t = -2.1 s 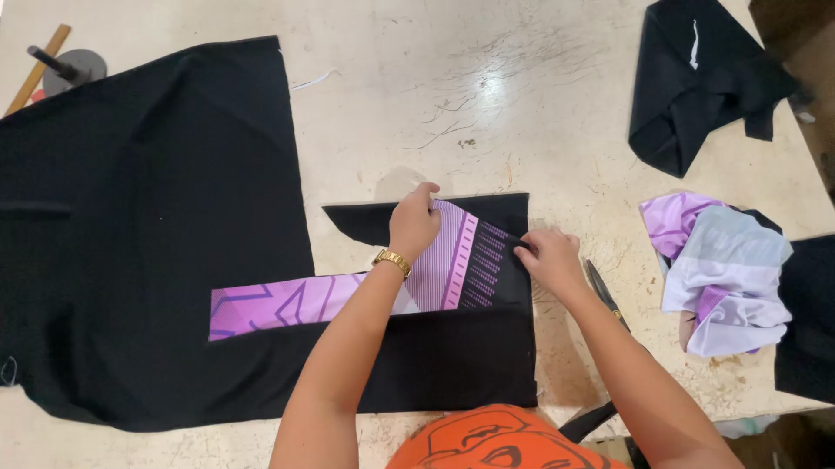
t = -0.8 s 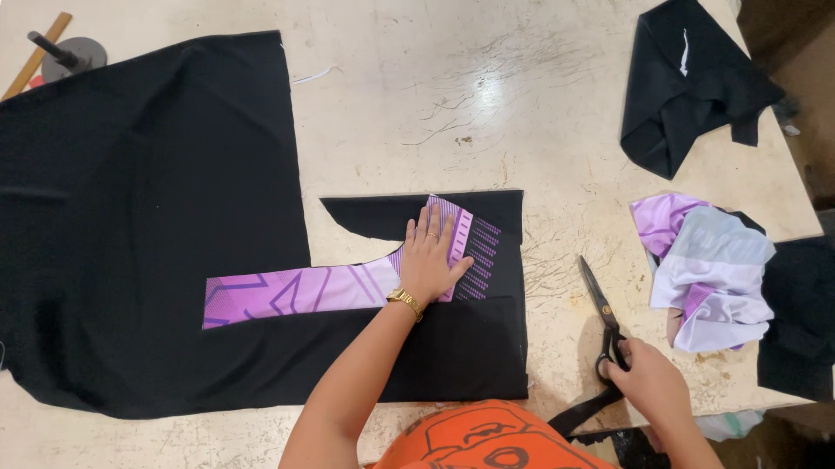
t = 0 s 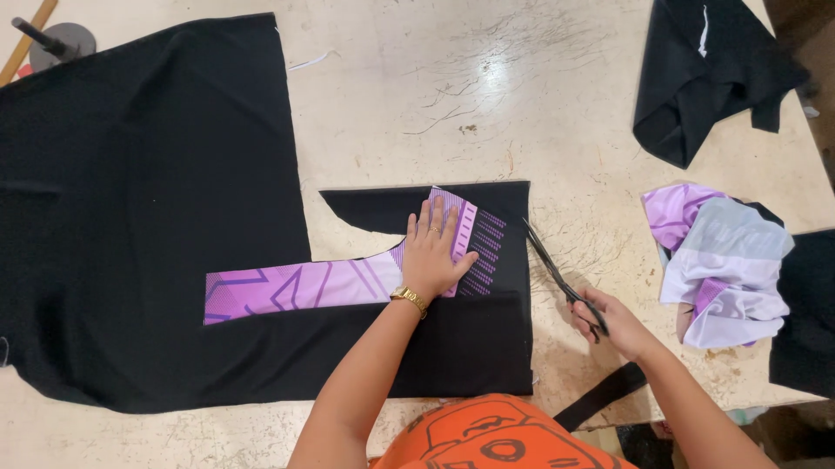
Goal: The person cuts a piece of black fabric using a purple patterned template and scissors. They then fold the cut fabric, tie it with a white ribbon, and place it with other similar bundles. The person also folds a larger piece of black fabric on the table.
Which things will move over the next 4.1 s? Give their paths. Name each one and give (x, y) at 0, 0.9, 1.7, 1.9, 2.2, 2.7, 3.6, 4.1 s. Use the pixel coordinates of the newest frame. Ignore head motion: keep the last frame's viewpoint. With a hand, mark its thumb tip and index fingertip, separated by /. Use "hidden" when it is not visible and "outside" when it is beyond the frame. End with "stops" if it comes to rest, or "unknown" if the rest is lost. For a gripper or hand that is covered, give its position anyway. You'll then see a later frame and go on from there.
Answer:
black-handled scissors: (564, 284) (574, 245) (564, 241) (561, 238) (561, 239) (541, 229) (497, 212) (498, 208)
right hand: (571, 303)/(570, 311) (598, 265)/(603, 270) (581, 261)/(592, 264) (578, 259)/(590, 259) (573, 264)/(593, 257) (552, 255)/(568, 250) (512, 239)/(534, 234) (510, 235)/(528, 230)

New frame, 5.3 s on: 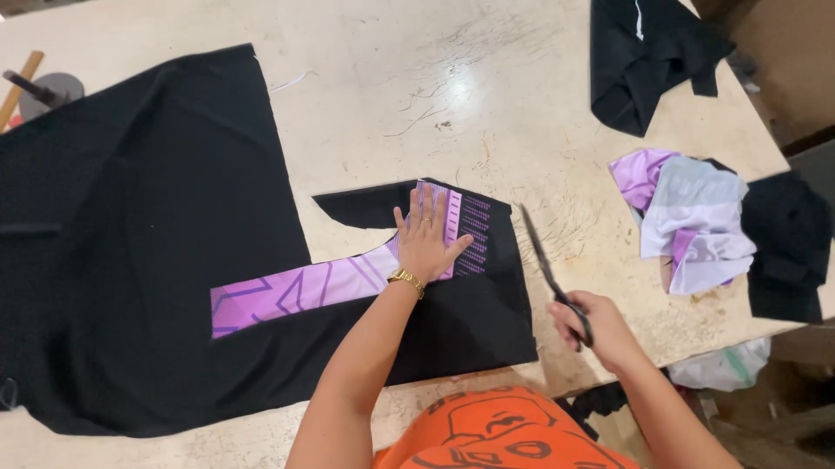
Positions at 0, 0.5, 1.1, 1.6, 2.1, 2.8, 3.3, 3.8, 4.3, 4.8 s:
black-handled scissors: (552, 280) (402, 291) (388, 267) (385, 261) (383, 255) (393, 229) (399, 215) (452, 181) (469, 175) (483, 170)
curved black fabric scrap: hidden (384, 201) (384, 201) (384, 201) (384, 201) (384, 201) (384, 201) (367, 216) outside hidden
left hand: (472, 235)/(442, 194) (377, 203)/(353, 175) (373, 203)/(357, 171) (374, 204)/(356, 171) (375, 204)/(356, 171) (374, 203)/(355, 170) (375, 204)/(355, 170) (354, 226)/(348, 219) outside (440, 254)/(414, 220)
right hand: (551, 305)/(553, 314) (408, 296)/(405, 332) (387, 281)/(381, 307) (382, 273)/(378, 296) (378, 266)/(377, 290) (389, 240)/(389, 267) (398, 223)/(396, 253) (440, 209)/(455, 220) (473, 207)/(491, 210) (518, 198)/(525, 176)

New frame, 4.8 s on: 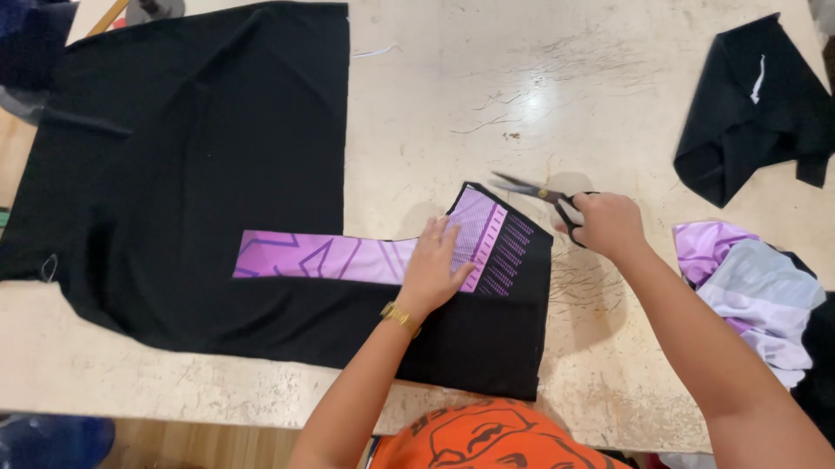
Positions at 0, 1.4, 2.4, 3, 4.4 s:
black-handled scissors: (544, 194) (522, 180) (625, 182) stops
purple patterned template: (389, 261) (389, 261) (424, 263) (412, 237) (412, 237)
triangular black fabric piece: hidden hidden hidden (600, 230) (646, 283)
left hand: (475, 266)/(459, 225) (499, 248)/(483, 201) (492, 199)/(489, 191) (436, 315)/(423, 274) (448, 296)/(431, 252)
right hand: (571, 233)/(585, 213) (553, 213)/(552, 203) (530, 215)/(545, 168) (614, 224)/(617, 237) (734, 347)/(747, 349)

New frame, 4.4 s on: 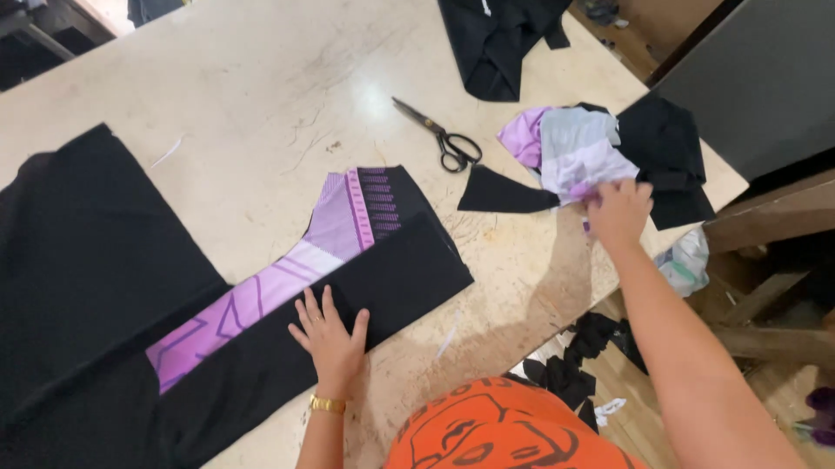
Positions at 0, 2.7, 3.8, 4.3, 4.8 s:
purple and black printed panel with logo: (574, 154) (398, 232) (241, 213) (221, 216) (290, 312)
right hand: (591, 198)/(600, 194) (466, 31)/(451, 59) outside outside (513, 218)/(511, 212)

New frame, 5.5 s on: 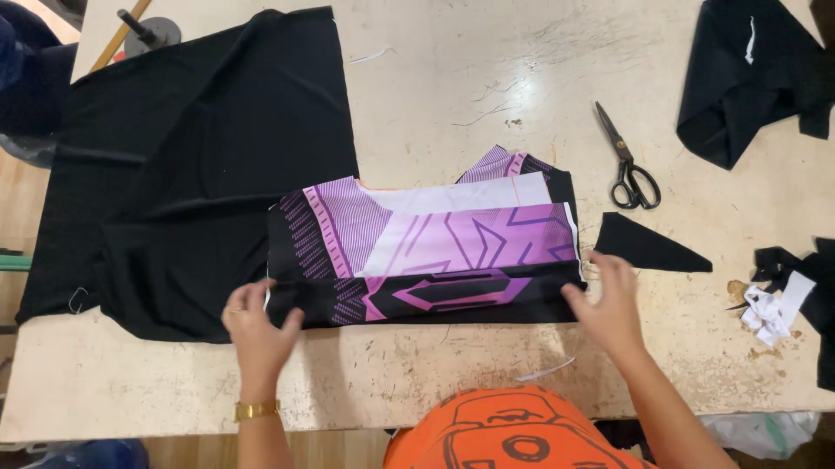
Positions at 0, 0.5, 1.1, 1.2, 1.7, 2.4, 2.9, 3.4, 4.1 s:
purple patterned template: (502, 164) (502, 164) (502, 164) (502, 164) (512, 210) (546, 318) (543, 311) (549, 301) (550, 298)
cut black fabric panel: (437, 317) (437, 319) (468, 369) (468, 369) (469, 361) (456, 298) (456, 298) (455, 298) (461, 291)
purple and black printed panel with logo: (431, 250) (429, 251) (457, 291) (457, 291) (461, 287) (450, 340) (437, 323) (443, 314) (451, 308)
thin white ribbon strip: (544, 371) (544, 371) (544, 371) (544, 371) (544, 371) (544, 371) (544, 371) (570, 353) (603, 330)
left hand: (295, 317)/(272, 286) (322, 325)/(326, 313) (351, 329)/(345, 317) (336, 290)/(327, 272) (348, 245)/(347, 239) (389, 377)/(374, 342) (403, 354)/(403, 345) (402, 330)/(402, 326) (436, 326)/(436, 316)
right hand: (567, 290)/(583, 259) (538, 312)/(523, 297) (572, 321)/(566, 306) (568, 275)/(564, 259) (541, 223)/(543, 214) (559, 363)/(563, 324) (557, 325)/(557, 323) (527, 335)/(522, 321) (627, 329)/(629, 322)

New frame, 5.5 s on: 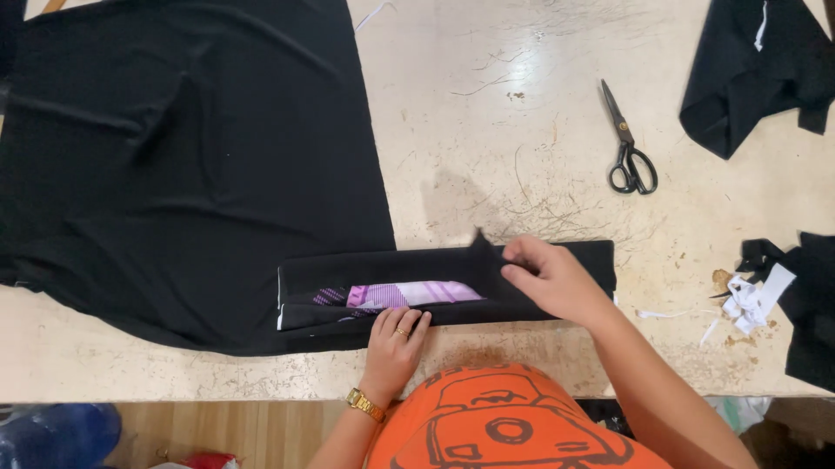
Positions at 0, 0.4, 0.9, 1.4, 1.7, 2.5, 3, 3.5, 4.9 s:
cut black fabric panel: (446, 279) (447, 275) (446, 278) (447, 276) (448, 274) (452, 268) (459, 256) (453, 253) (496, 186)
purple and black printed panel with logo: (417, 293) (408, 293) (393, 295) (386, 295) (384, 292) (367, 284) hidden hidden hidden
bunch of white ribbons: (755, 298) (755, 298) (755, 298) (755, 298) (755, 298) (755, 298) (755, 298) (755, 298) (535, 249)
left hand: (417, 326)/(428, 315) (418, 327)/(427, 314) (459, 323)/(460, 305) (462, 311)/(466, 302) (464, 306)/(467, 289) (470, 292)/(469, 273) (464, 263)/(459, 247) (458, 259)/(440, 247) (461, 200)/(489, 216)
right hand: (509, 270)/(511, 266) (509, 284)/(512, 262) (547, 274)/(544, 257) (507, 329)/(499, 299) (501, 303)/(499, 292) (497, 290)/(498, 273) (485, 268)/(485, 252) (599, 233)/(618, 218) (517, 212)/(507, 232)

